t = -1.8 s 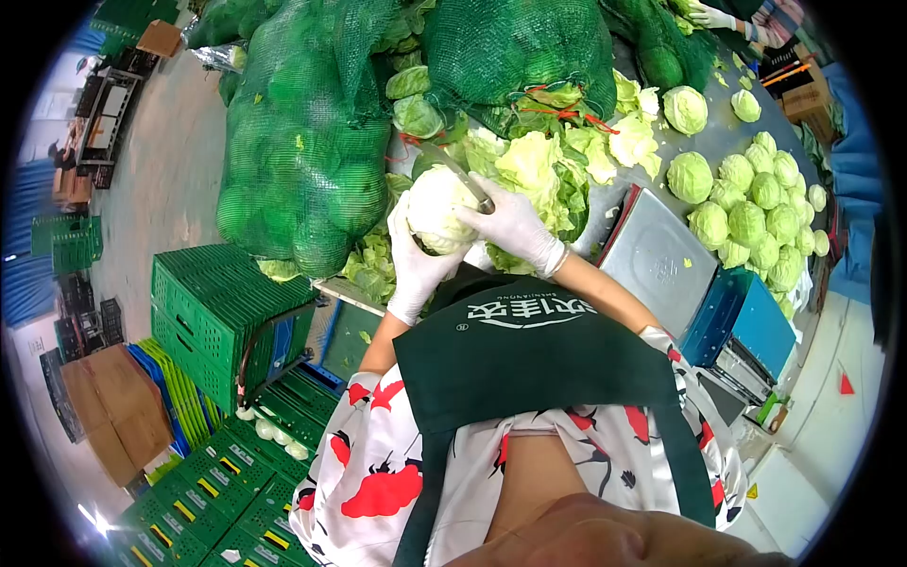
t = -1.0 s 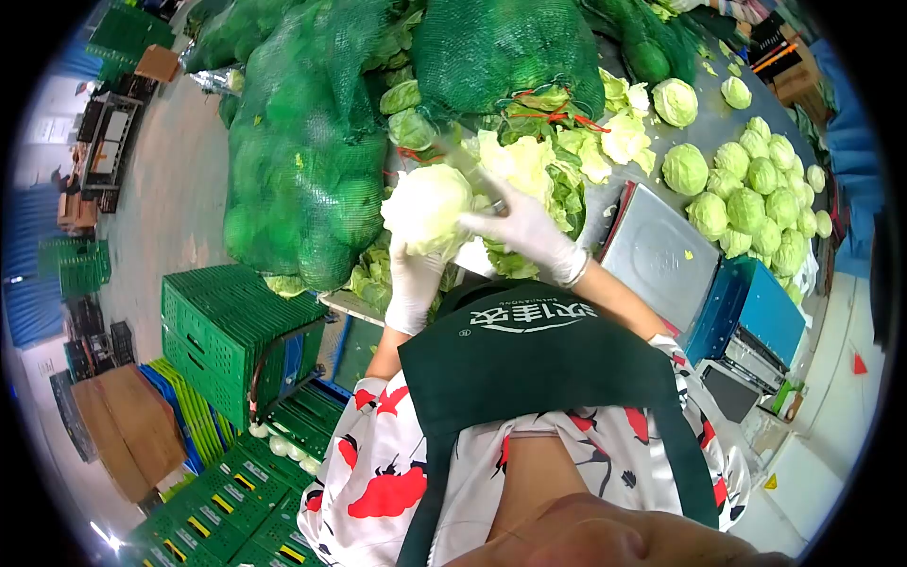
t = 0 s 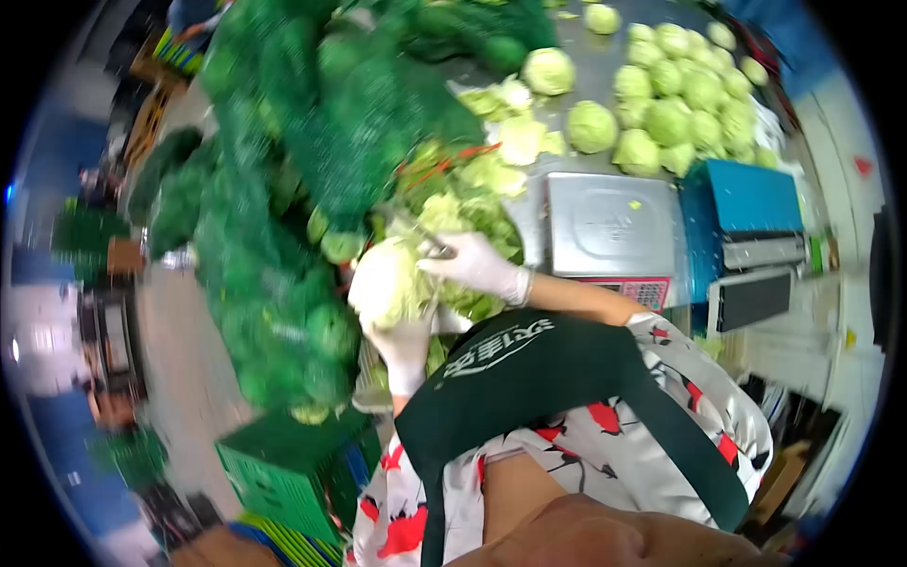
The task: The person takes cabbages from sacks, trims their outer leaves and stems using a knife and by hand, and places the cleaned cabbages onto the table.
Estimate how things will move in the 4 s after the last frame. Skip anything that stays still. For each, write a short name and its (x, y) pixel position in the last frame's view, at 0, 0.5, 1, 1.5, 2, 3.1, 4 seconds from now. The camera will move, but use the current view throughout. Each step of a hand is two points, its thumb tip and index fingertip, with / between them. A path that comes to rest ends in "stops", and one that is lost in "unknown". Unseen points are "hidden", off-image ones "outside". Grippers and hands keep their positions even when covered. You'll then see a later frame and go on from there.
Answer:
knife: (422, 237) (488, 190) (660, 178) (799, 149) hidden (658, 87) (588, 143)
pale whitish cabbage: (391, 281) (449, 255) (634, 134) (776, 127) hidden hidden hidden
pile of loose cabbage leaves: (468, 234) (468, 234) (468, 234) (473, 248) (450, 239) (385, 353) (352, 366)
left hand: (401, 311)/(385, 275) (411, 279)/(422, 242) (534, 209)/(526, 185) (520, 222)/(504, 196) (515, 235)/(487, 205) (433, 378)/(439, 349) (357, 257)/(334, 224)
right hand: (423, 265)/(423, 254) (499, 245)/(481, 222) (668, 147)/(644, 146) (784, 124)/(780, 137) (774, 131)/(768, 134) (641, 99)/(640, 101) (573, 159)/(572, 157)

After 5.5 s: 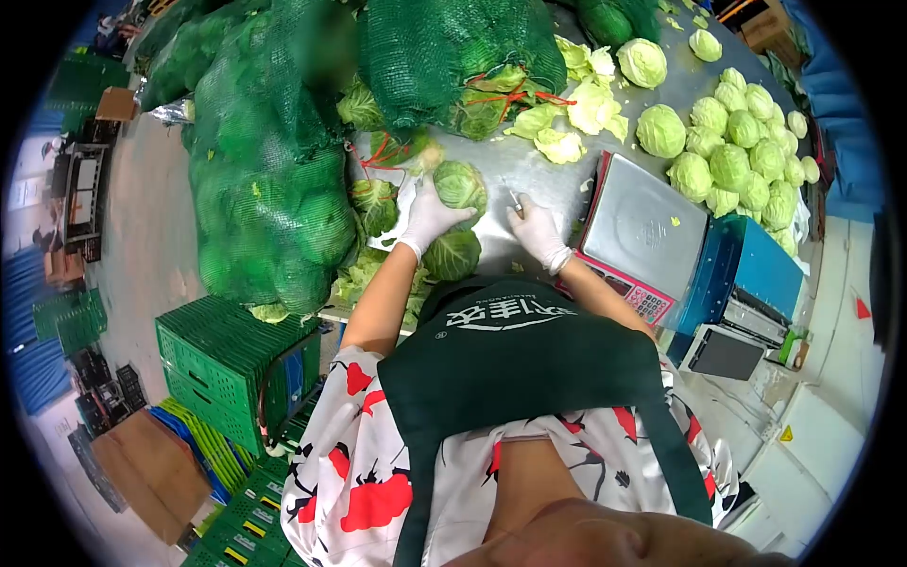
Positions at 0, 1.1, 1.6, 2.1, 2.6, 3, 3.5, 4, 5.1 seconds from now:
knife: (516, 203) (482, 179) (457, 188) (448, 191) (513, 192) (462, 191) (493, 186) (515, 177) (472, 188)
small green cabbage: (458, 189) (436, 208) (432, 204) (443, 205) (450, 206) (454, 205) (432, 219) (461, 215) (440, 220)
left hand: (474, 214)/(433, 173) (434, 242)/(395, 192) (451, 236)/(410, 189) (464, 233)/(419, 184) (468, 230)/(426, 186) (467, 230)/(430, 183) (436, 247)/(395, 205) (454, 243)/(439, 196) (454, 228)/(412, 213)
right hand: (509, 208)/(513, 198) (478, 197)/(478, 187) (459, 198)/(460, 192) (459, 205)/(466, 183) (512, 180)/(504, 188) (470, 200)/(468, 173) (490, 190)/(486, 178) (506, 176)/(510, 168) (486, 203)/(486, 190)

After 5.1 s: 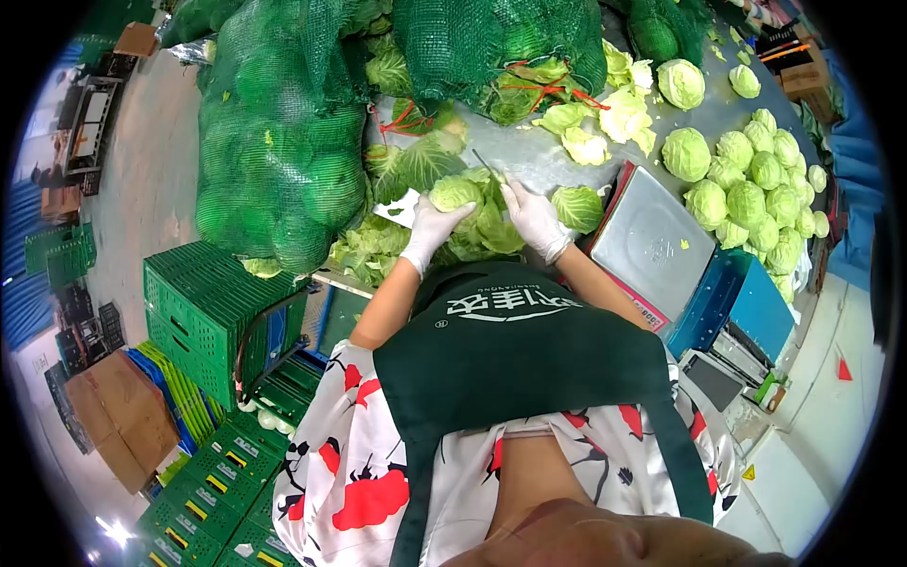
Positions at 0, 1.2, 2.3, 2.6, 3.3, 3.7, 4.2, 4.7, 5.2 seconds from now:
knife: (493, 172) (533, 170) (737, 117) (676, 20) outside outside (569, 33) outside (572, 4)
small green cabbage: (455, 198) (509, 209) (716, 132) (733, 71) stops
leafy green cabbage: hidden hidden hidden hidden outside outside (443, 4) (433, 9) (440, 32)
green mesh sack of cabbages: (326, 28) (326, 28) (326, 28) outside outside outside outside outside (340, 27)
left hand: (466, 208)/(425, 186) (455, 179)/(470, 174) outside outside outside/(300, 8) (376, 151)/(381, 160) (337, 224)/(339, 241) (283, 145)/(293, 150) (287, 249)/(291, 255)
right hand: (505, 189)/(507, 176) (511, 232)/(514, 199) (717, 119)/(732, 124) (657, 14)/(670, 3) outside outside (542, 61)/(534, 50) outside (541, 37)/(535, 35)

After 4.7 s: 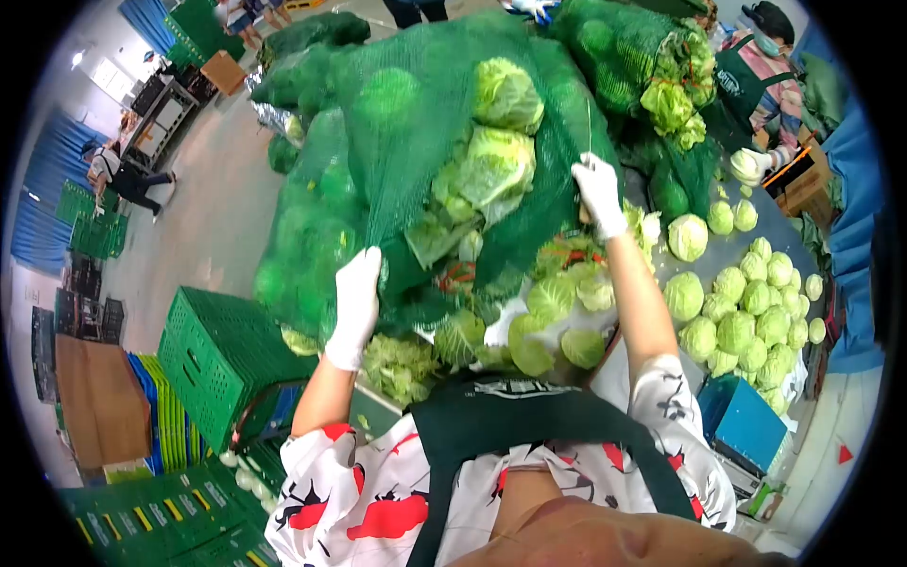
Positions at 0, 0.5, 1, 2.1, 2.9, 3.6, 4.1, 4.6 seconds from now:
knife: (590, 139) (595, 182) (622, 67) (397, 56) (501, 170) (606, 188) (648, 199) (596, 257)
leafy green cabbage: (495, 169) (498, 192) (497, 172) stops
green mesh sack of cabbages: (446, 142) (435, 178) (428, 143) (372, 155) (418, 148) (423, 149) (449, 151) (425, 227)
left hand: (376, 256)/(379, 261) (358, 334)/(355, 339) (341, 275)/(339, 291) (300, 283)/(302, 290) (256, 249)/(272, 250) (259, 243)/(269, 254) (291, 205)/(278, 186) (514, 172)/(477, 133)
right hand: (574, 167)/(573, 164) (569, 208)/(565, 207) (613, 88)/(610, 76) (398, 57)/(415, 67) (528, 191)/(519, 181) (436, 174)/(444, 194) (631, 224)/(640, 211) (581, 287)/(582, 273)

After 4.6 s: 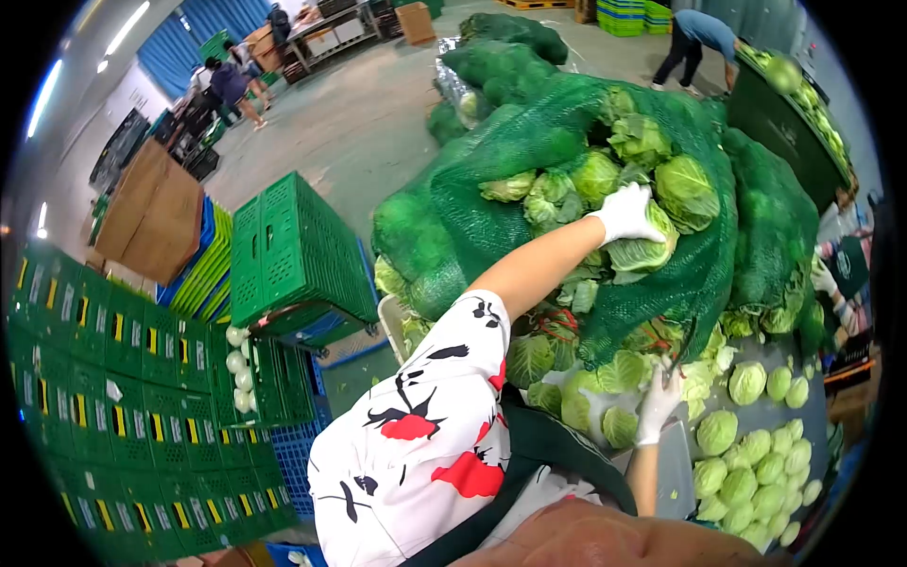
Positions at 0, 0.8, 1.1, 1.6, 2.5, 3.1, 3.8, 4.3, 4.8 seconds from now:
knife: (682, 350) (657, 392) (611, 403) (610, 401) (608, 399) (586, 367) hidden hidden (587, 375)
leafy green cabbage: (641, 238) (588, 339) (570, 377) (580, 374) (551, 367) (561, 365) (558, 370) (535, 364) (560, 376)
left hand: (661, 243)/(646, 196) (581, 367)/(581, 306) (577, 392)/(558, 345) (584, 395)/(571, 343) (553, 371)/(539, 339) (561, 379)/(551, 332) (559, 394)/(551, 338) (538, 384)/(520, 352) (553, 396)/(554, 344)
right hand: (658, 368)/(664, 358) (636, 403)/(639, 396) (602, 407)/(604, 405) (583, 409)/(591, 409) (599, 412)/(607, 409) (586, 377)/(577, 380) (584, 369)/(587, 367) (594, 382)/(595, 380) (578, 390)/(592, 377)

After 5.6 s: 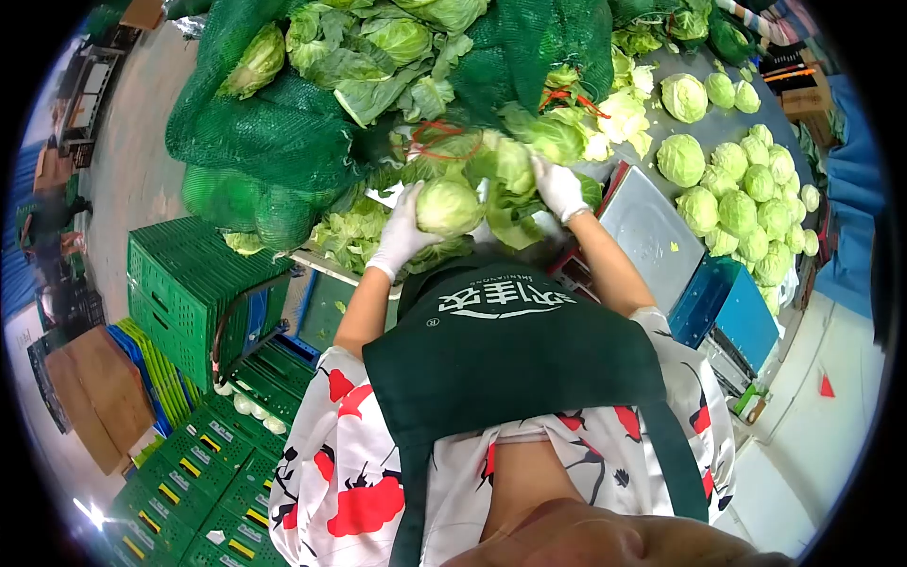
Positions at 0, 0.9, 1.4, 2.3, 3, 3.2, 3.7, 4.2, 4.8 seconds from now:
knife: hidden (470, 183) (508, 152) (515, 157) (523, 156) (537, 144) (485, 166) (594, 130) (536, 203)
leafy green cabbage: (448, 207) (471, 194) (479, 202) (470, 195) (431, 183) (432, 168) (467, 163) (434, 161) (490, 179)
left hand: (441, 238)/(417, 182) (479, 226)/(442, 176) (480, 235)/(448, 182) (484, 221)/(439, 179) (391, 175)/(430, 159) (377, 162)/(439, 147) (440, 165)/(465, 139) (382, 157)/(454, 138) (496, 231)/(451, 141)
right hand: (533, 161)/(535, 157) (486, 202)/(493, 176) (513, 160)/(518, 158) (510, 169)/(522, 165) (519, 180)/(527, 169) (529, 166)/(542, 152) (485, 204)/(506, 143) (550, 155)/(551, 140) (522, 164)/(504, 176)

